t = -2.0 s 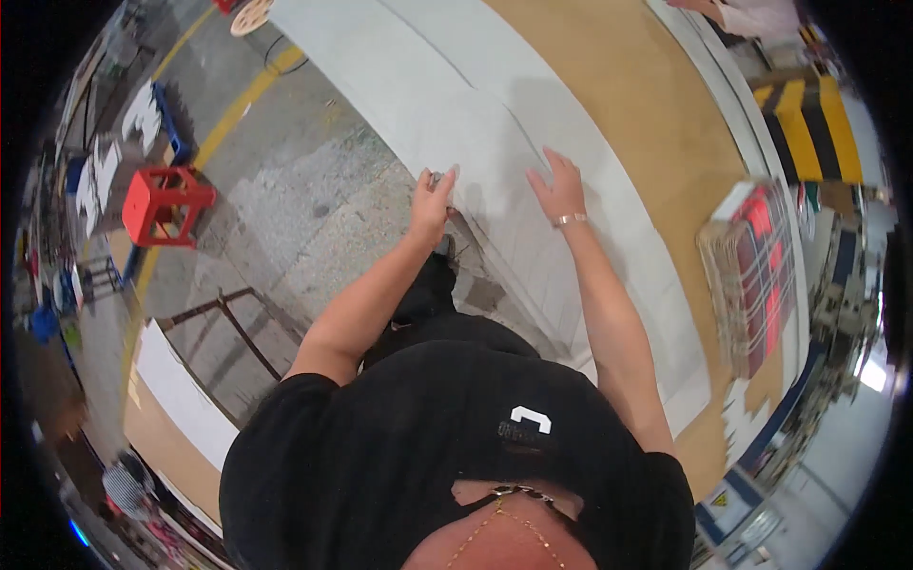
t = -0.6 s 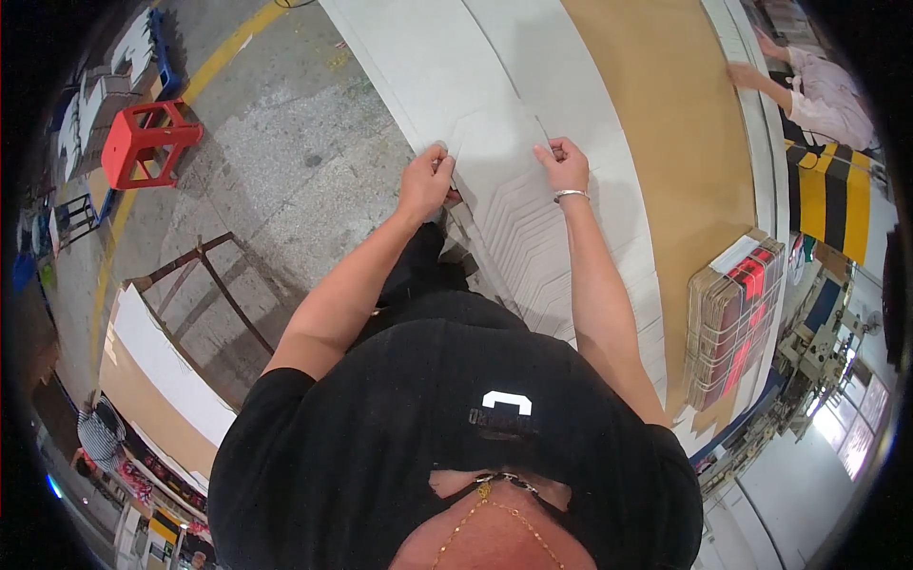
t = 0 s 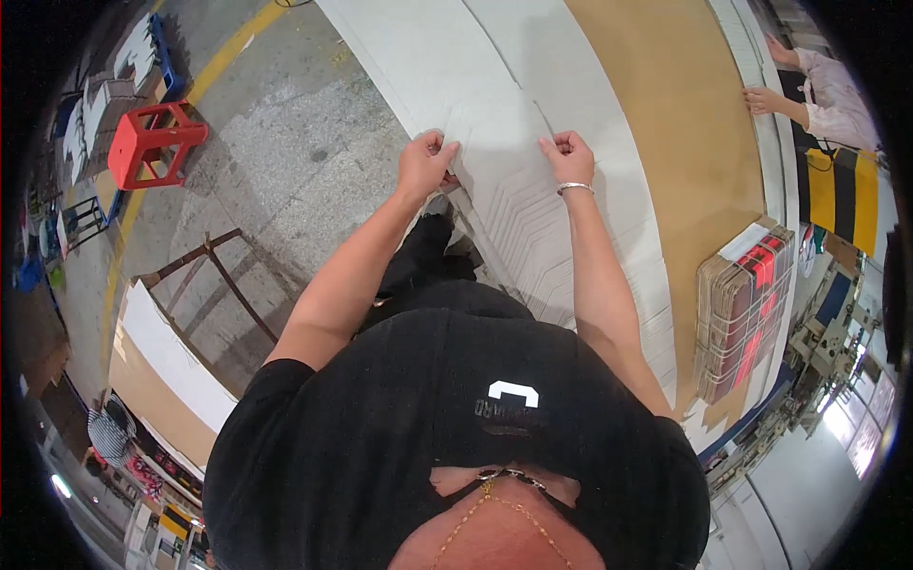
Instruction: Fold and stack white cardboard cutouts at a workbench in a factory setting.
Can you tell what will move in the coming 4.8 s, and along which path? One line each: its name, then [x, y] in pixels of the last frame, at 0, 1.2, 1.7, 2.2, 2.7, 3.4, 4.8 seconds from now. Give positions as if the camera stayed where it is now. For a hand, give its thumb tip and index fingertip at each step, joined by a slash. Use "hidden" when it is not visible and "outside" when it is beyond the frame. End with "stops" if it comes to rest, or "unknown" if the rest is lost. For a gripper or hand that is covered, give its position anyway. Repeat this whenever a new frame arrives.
stack of white cardboard cutouts: [521, 228] [518, 236] [515, 234] [508, 233] [535, 273] [538, 288] [551, 299]
left hand: [456, 146]/[447, 156] [457, 189]/[453, 178] [452, 171]/[433, 157] [441, 160]/[418, 146] [492, 246]/[486, 231] [495, 238]/[505, 199] [523, 271]/[517, 276]
right hand: [540, 141]/[552, 142] [563, 154]/[565, 147] [540, 141]/[543, 129] [541, 142]/[541, 130] [563, 215]/[574, 207] [565, 224]/[577, 231] [589, 280]/[596, 278]

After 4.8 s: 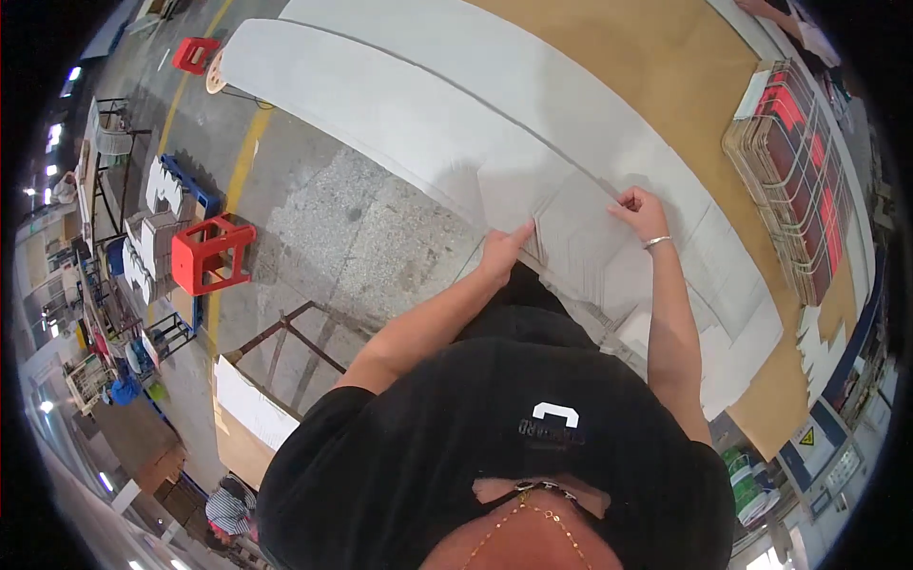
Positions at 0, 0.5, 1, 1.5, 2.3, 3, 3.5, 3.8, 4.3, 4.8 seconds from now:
stack of white cardboard cutouts: [578, 242] [575, 236] [574, 233] [629, 268] [638, 285] [637, 283] [639, 282] [659, 292] [655, 286] [651, 280]
left hand: [530, 223]/[532, 233] [527, 223]/[529, 228] [548, 274]/[554, 262] [582, 264]/[581, 250] [584, 260]/[575, 239] [578, 247]/[567, 224] [564, 245]/[558, 227] [632, 265]/[636, 241] [615, 255]/[622, 227] [598, 248]/[630, 210]
right hand: [609, 207]/[618, 203] [614, 195]/[620, 191] [623, 226]/[622, 211] [693, 333]/[714, 320] [687, 339]/[710, 325] [692, 344]/[713, 329] [691, 346]/[713, 331] unknown

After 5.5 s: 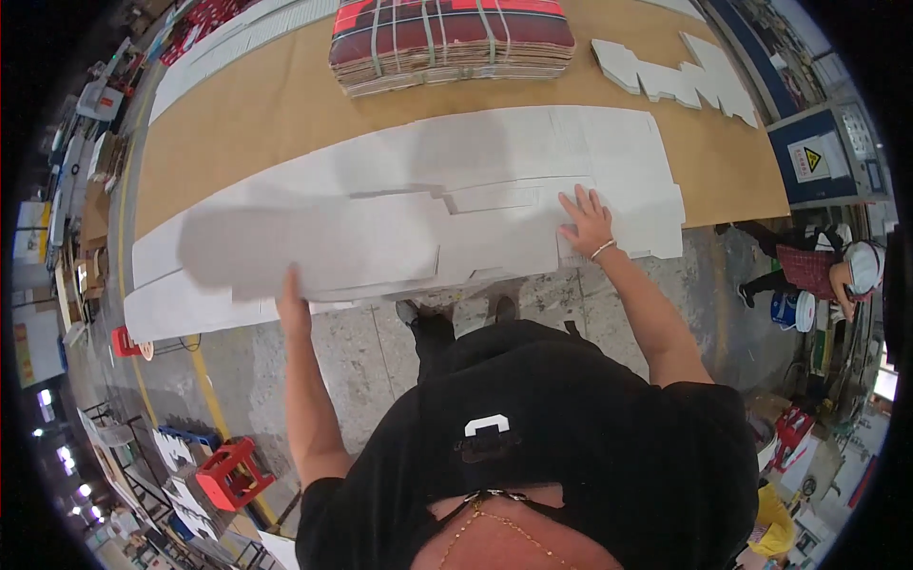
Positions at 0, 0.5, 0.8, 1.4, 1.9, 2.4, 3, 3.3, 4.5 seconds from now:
stack of white cardboard cutouts: [399, 239] [394, 242] [393, 239] [404, 236] [394, 235] [344, 272] [312, 271] [317, 272] [324, 272]
left hand: [297, 272]/[291, 260] [298, 277]/[294, 262] [314, 264]/[287, 229] [314, 257]/[297, 216] [320, 257]/[289, 225] [272, 301]/[274, 298] [261, 304]/[270, 300] [264, 301]/[274, 301] [259, 300]/[248, 296]

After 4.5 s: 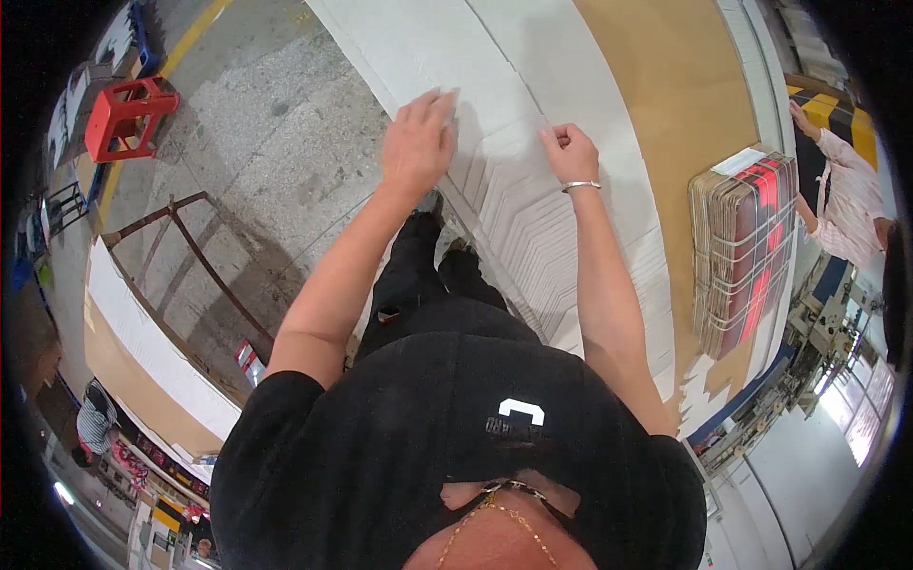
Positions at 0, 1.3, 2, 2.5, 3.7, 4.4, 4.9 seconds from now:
stack of white cardboard cutouts: [521, 221] [527, 246] [529, 249] [532, 249] [534, 266] [542, 272] [541, 272]
left hand: [446, 126]/[444, 103] [478, 175]/[474, 135] [475, 173]/[489, 140] [476, 176]/[493, 148] [490, 201]/[505, 171] [494, 212]/[517, 182] [501, 217]/[517, 185]
right hand: [540, 129]/[553, 135] [554, 163]/[562, 166] [553, 170]/[568, 182] [557, 180]/[571, 186] [560, 198]/[574, 199] [565, 203]/[578, 207] [565, 207]/[580, 205]

